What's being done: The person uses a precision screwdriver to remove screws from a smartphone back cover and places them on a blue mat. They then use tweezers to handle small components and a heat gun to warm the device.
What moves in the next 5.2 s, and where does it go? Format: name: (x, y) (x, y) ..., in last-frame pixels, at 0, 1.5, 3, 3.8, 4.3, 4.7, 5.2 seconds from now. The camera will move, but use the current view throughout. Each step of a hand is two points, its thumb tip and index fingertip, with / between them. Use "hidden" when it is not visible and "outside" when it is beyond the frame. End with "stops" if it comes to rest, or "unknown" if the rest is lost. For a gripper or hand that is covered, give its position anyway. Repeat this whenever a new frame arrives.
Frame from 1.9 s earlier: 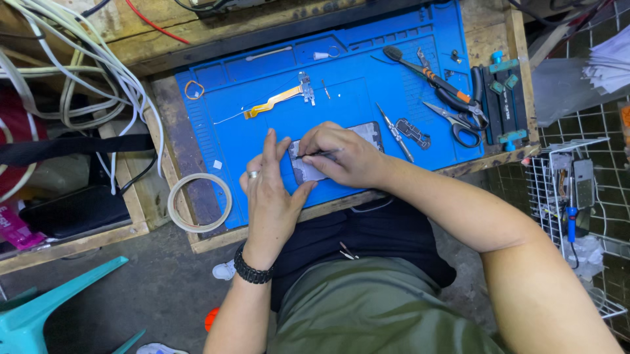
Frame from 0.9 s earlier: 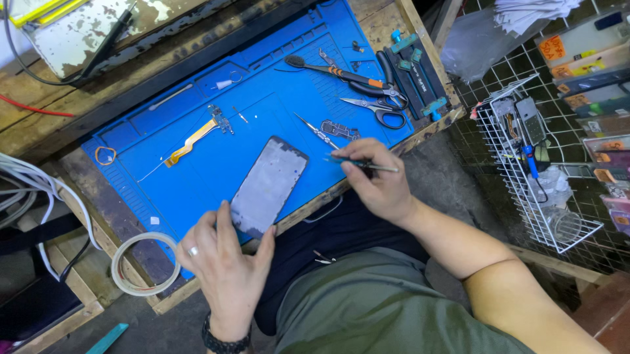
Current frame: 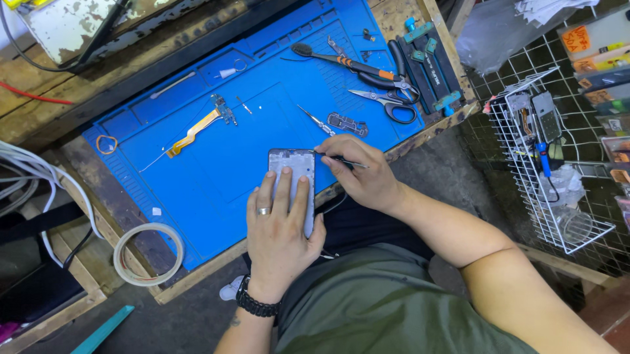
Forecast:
grey phone frame with dark edges: (292, 187) (292, 191) (277, 175) stops
black tweezers: (343, 160) (301, 156) (309, 106) (287, 114) (298, 119) (305, 129) (327, 158)
left hand: (317, 216)/(303, 178) (318, 215)/(302, 177) (256, 199)/(278, 162) stops
right hand: (325, 162)/(327, 155) (288, 158)/(288, 151) (286, 119)/(284, 109) (267, 125)/(262, 120) (277, 124)/(276, 120) (284, 136)/(285, 132) (305, 164)/(304, 159)

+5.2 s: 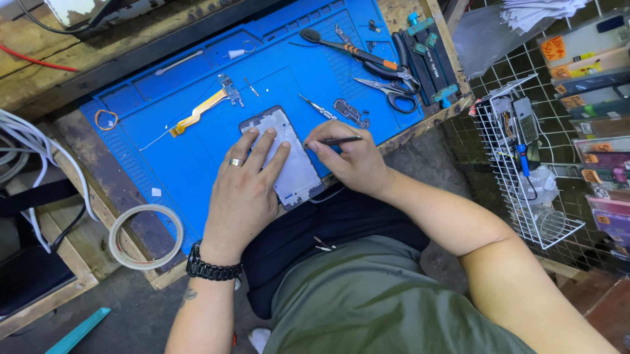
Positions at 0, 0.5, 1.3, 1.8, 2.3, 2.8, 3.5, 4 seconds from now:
grey phone frame with dark edges: (283, 158) (284, 158) (289, 158) (296, 159) (298, 160) (300, 159) (290, 156) (282, 154)
black tweezers: (335, 142) (352, 169) (378, 174) (380, 188) (378, 187) (377, 186) (354, 171) (318, 151)
left hand: (263, 182)/(286, 144) (262, 182)/(284, 144) (279, 194)/(282, 152) (322, 189)/(289, 148) stops
right hand: (313, 146)/(312, 142) (328, 172)/(329, 171) (357, 172)/(358, 164) (363, 182)/(364, 172) (362, 180)/(364, 173) (362, 179)/(364, 170) (338, 164)/(338, 155) (304, 147)/(300, 136)

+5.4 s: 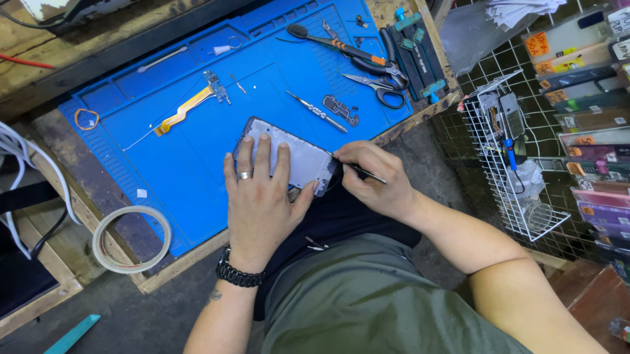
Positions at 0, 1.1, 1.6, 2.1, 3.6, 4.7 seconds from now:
grey phone frame with dark edges: (287, 155) (274, 156) (273, 158) (283, 156) (310, 158) (229, 153)
black tweezers: (360, 170) (313, 143) (291, 134) (352, 162) (335, 77) (332, 97)
left hand: (314, 184)/(282, 146) (315, 186)/(282, 144) (315, 186)/(286, 145) (314, 185)/(283, 145) (327, 193)/(332, 144) (243, 175)/(221, 141)
right hand: (346, 168)/(345, 157) (295, 142)/(291, 132) (276, 134)/(270, 123) (335, 161)/(333, 150) (358, 104)/(365, 64) (490, 137)/(494, 133)

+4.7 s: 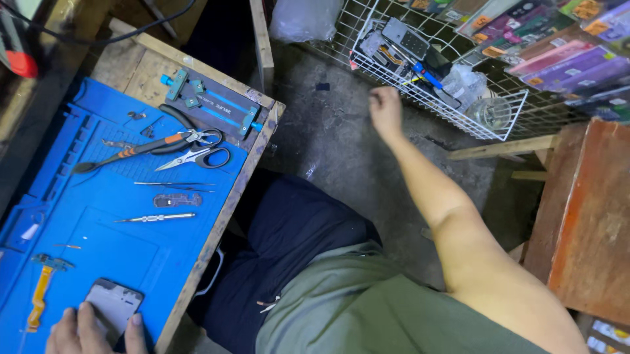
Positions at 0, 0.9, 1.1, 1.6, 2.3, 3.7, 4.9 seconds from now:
grey phone frame with dark edges: (111, 310) (116, 308) (116, 309) (110, 311) (104, 317) outside outside
shiny silver and black phone frame: (374, 45) (380, 43) (378, 41) (379, 45) (407, 22) outside outside
silver precision screwdriver: (157, 217) (157, 217) (157, 217) (157, 217) (157, 217) (150, 231) (216, 218)
left hand: (132, 322)/(87, 317) (135, 316)/(92, 310) (135, 315)/(91, 311) (131, 318)/(86, 313) (125, 328)/(78, 321) outside outside
right hand: (371, 95)/(372, 89) (384, 64)/(395, 44) (380, 63)/(396, 40) (380, 66)/(394, 45) (423, 15)/(416, 14) (134, 265)/(108, 267) (164, 279)/(154, 275)

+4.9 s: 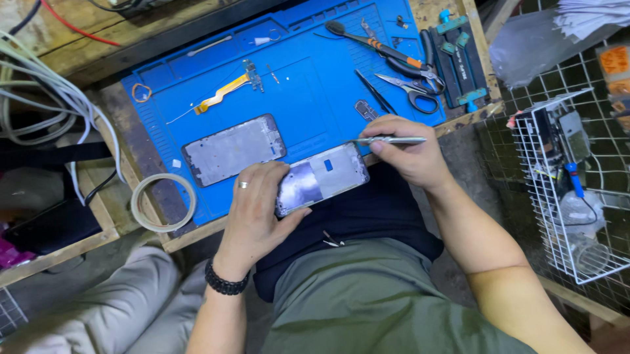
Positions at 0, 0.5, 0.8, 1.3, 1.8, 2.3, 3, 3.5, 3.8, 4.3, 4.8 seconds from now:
shiny silver and black phone frame: (321, 179) (239, 148) (243, 147) (268, 151) (275, 151) (274, 146) (274, 136) (268, 124) (271, 122) (265, 121) (266, 129)
silver precision screwdriver: (392, 140) (396, 129) (397, 128) (394, 131) (408, 119) outside hidden hidden hidden hidden hidden
left hand: (305, 211)/(284, 166) (227, 183)/(192, 141) (229, 185)/(199, 137) (255, 190)/(231, 140) (258, 153)/(242, 133) (192, 122)/(196, 114) (165, 109)/(167, 99) (115, 129)/(116, 115) (97, 142)/(97, 128) (84, 151)/(86, 138) (75, 135)/(80, 117)
right hand: (374, 146)/(366, 137) (386, 137)/(381, 122) (389, 138)/(384, 123) (389, 140)/(384, 126) (411, 115)/(395, 127) outside outside outside outside outside outside

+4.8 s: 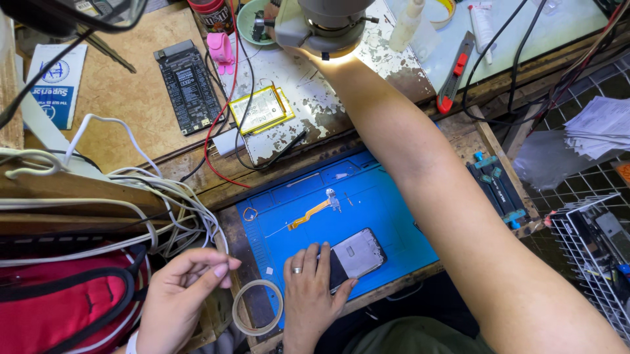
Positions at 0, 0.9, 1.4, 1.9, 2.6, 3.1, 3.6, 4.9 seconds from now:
shiny silver and black phone frame: (350, 260) (352, 256) (353, 266) (347, 270) (352, 276) stops
silver precision screwdriver: hidden hidden (319, 137) (330, 198) (317, 197) (349, 203) (339, 219) (316, 126)
small green circuit board: hidden hidden (289, 164) (309, 222) (292, 233) (292, 233) (292, 233) hidden
left hand: (218, 270)/(222, 256) (225, 232)/(230, 225) (239, 208)/(264, 203) (289, 211)/(320, 223) (352, 297)/(326, 263) stops
right hand: (284, 24)/(283, 22) (278, 37)/(273, 35) (304, 152)/(298, 149) (319, 213)/(314, 212) (311, 212)/(309, 211) (344, 212)/(342, 206) (341, 226)/(337, 219) (315, 129)/(318, 126)

